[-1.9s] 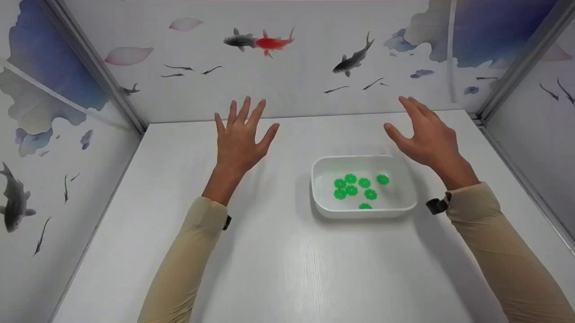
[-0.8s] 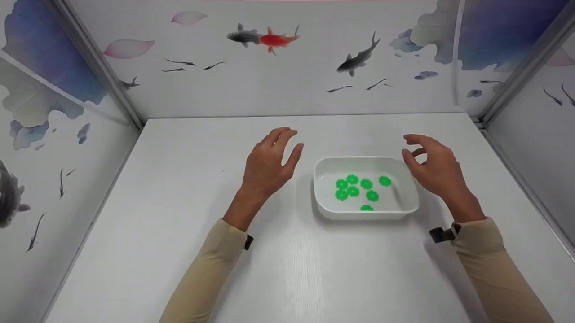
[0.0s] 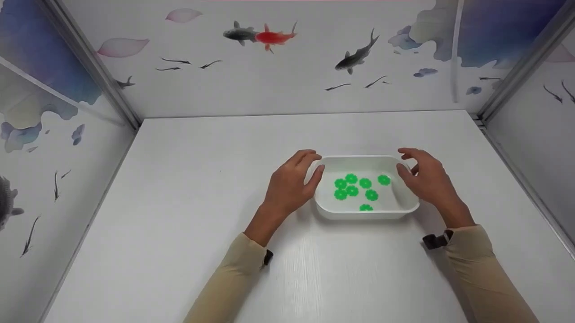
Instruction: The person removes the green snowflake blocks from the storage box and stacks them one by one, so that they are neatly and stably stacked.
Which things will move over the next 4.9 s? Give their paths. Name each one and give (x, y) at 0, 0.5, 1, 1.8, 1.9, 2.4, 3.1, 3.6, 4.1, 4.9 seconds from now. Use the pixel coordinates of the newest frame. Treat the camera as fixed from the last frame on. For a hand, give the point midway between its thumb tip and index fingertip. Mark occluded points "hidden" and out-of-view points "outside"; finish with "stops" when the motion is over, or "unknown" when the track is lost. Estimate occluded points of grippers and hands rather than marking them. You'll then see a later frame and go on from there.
left hand: (325, 164) (334, 168) (344, 172) (351, 180) (351, 181) (351, 192) (345, 193) (345, 196) (347, 198) (350, 200)

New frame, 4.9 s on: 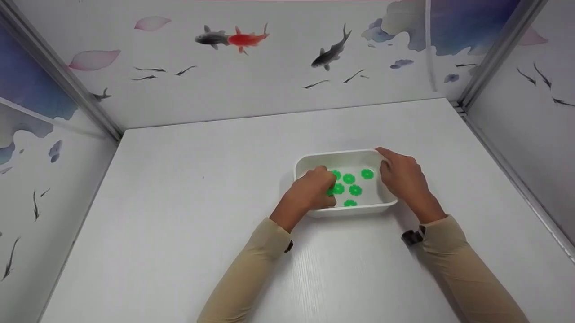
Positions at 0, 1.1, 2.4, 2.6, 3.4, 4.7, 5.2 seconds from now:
green snowflake block: (330, 191) (320, 181) (269, 180) (264, 182) (266, 191) stops
left hand: (334, 196) (330, 183) (280, 183) (276, 185) (276, 193) (278, 190) (295, 182)

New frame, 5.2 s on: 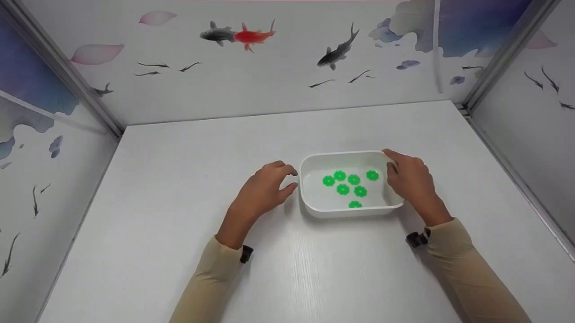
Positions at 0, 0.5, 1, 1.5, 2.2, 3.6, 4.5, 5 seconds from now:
left hand: (300, 182) (319, 184) (337, 184) (340, 185) (334, 179) stops

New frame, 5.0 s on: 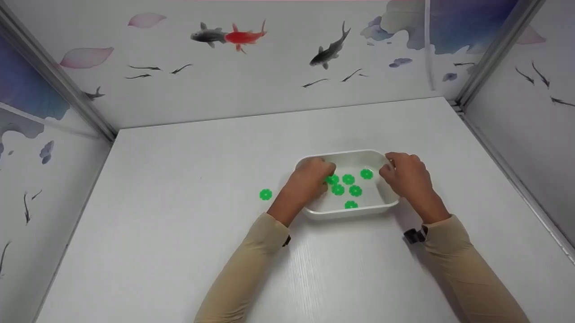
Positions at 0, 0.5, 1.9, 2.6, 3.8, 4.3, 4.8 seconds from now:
green snowflake block: (328, 180) (329, 178) (307, 176) (276, 172) (264, 190) stops
left hand: (332, 180) (334, 178) (314, 177) (287, 173) (275, 194) stops

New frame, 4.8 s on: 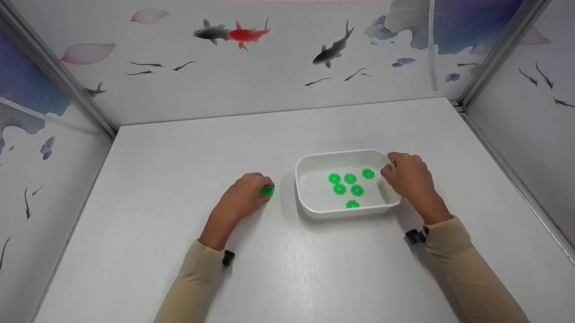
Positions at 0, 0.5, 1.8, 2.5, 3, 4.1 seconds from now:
left hand: (277, 195) (277, 195) (289, 169) (317, 177) (337, 182) (346, 188)

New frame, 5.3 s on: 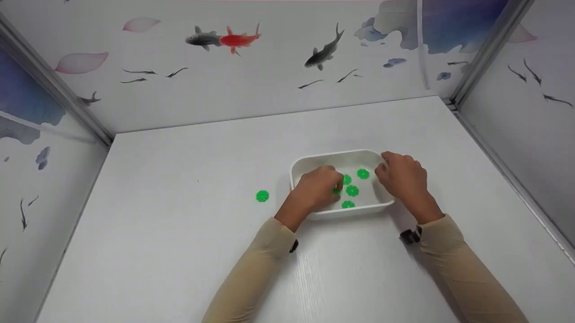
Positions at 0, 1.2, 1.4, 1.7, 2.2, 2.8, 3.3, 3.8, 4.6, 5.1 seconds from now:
green snowflake block: (336, 190) (336, 194) (336, 193) (336, 193) (337, 194) (337, 192) (332, 188) (321, 185) (307, 180) (294, 178)
left hand: (342, 193) (343, 198) (342, 197) (344, 196) (345, 196) (346, 194) (344, 190) (332, 187) (318, 182) (304, 182)

